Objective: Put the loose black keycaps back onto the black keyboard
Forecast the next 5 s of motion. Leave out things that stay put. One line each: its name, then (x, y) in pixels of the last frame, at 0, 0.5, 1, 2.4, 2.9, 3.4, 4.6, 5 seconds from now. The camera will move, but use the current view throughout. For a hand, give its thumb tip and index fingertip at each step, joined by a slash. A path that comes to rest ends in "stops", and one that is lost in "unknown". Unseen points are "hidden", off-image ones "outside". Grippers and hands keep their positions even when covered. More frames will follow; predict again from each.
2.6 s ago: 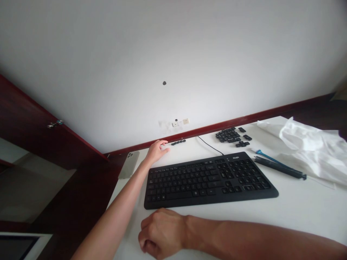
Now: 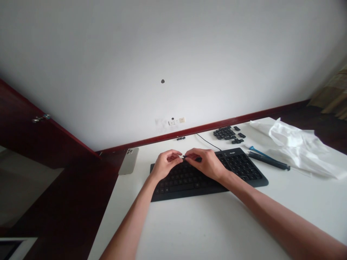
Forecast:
black keycap: (179, 156) (173, 154) (175, 154) (182, 161) (183, 162) (182, 163) hidden hidden
black keycap: (184, 157) (188, 168) (185, 163) (192, 153) (192, 153) (190, 155) (190, 157) (188, 161)
left hand: (183, 159)/(182, 155) (173, 150)/(173, 152) (174, 151)/(173, 151) (182, 162)/(185, 163) (172, 163)/(183, 163) (169, 162)/(181, 164) (177, 159)/(177, 162) (150, 149)/(154, 152)
right hand: (189, 159)/(186, 157) (191, 171)/(188, 170) (189, 166)/(187, 164) (196, 156)/(193, 154) (195, 156)/(193, 154) (194, 157)/(192, 157) (194, 158)/(190, 158) (192, 161)/(189, 162)

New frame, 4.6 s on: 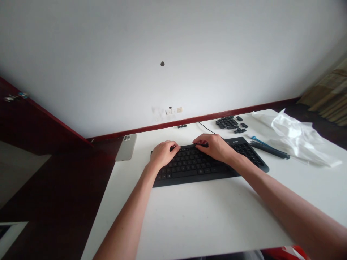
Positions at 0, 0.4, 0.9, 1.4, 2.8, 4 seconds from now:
left hand: (180, 146)/(179, 149) (151, 135)/(154, 139) (155, 137)/(157, 141) stops
right hand: (198, 145)/(194, 145) (196, 148)/(192, 149) (195, 148)/(191, 149) (195, 148)/(190, 150) (193, 143)/(193, 146) (191, 150)/(189, 147)

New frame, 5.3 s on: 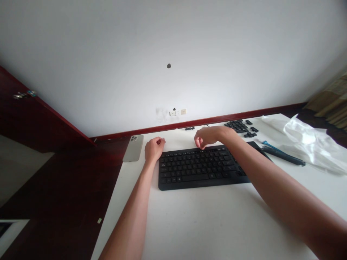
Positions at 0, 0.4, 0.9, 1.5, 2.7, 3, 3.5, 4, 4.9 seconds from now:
black keycap: (187, 129) (187, 129) (187, 129) (191, 132) (207, 146) (206, 149) stops
right hand: (203, 149)/(200, 148) (191, 127)/(186, 123) (186, 132)/(183, 130) (193, 133)/(188, 133) (211, 148)/(208, 149) (210, 151)/(207, 150) stops

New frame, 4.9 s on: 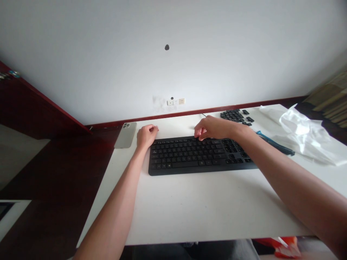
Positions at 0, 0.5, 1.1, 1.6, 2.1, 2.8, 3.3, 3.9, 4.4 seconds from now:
right hand: (200, 139)/(198, 139) (201, 139)/(198, 139) (200, 139)/(197, 139) (199, 140)/(197, 140) (199, 141)/(197, 139) (199, 139)/(198, 139) (199, 140)/(199, 137) (201, 122)/(196, 122) (197, 126)/(194, 128)

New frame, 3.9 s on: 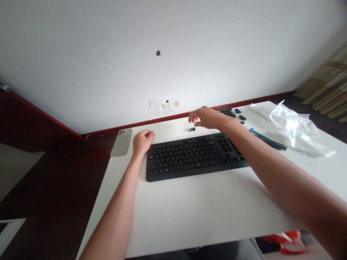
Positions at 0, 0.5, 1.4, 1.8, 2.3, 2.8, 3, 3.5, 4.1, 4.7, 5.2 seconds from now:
black keycap: (190, 130) (189, 130) (188, 130) (198, 135) (197, 139) (197, 140) (198, 139) (199, 140) (199, 140) hidden hidden
right hand: (195, 124)/(190, 124) (192, 129)/(189, 130) (190, 130)/(187, 130) (202, 137)/(198, 137) (200, 140)/(197, 140) (201, 139)/(198, 141) (199, 140)/(197, 141) (199, 141)/(194, 138) (198, 141)/(195, 139) (201, 123)/(197, 124) (195, 128)/(191, 128)

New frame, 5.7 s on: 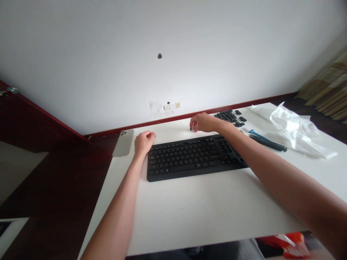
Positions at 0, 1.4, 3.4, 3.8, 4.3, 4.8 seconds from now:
black keycap: (192, 129) (204, 139) (203, 140) (203, 141) hidden hidden
right hand: (195, 129)/(191, 130) (205, 140)/(202, 139) (203, 142)/(199, 138) (203, 142)/(199, 138) (202, 143)/(199, 140) (193, 144)/(191, 141)

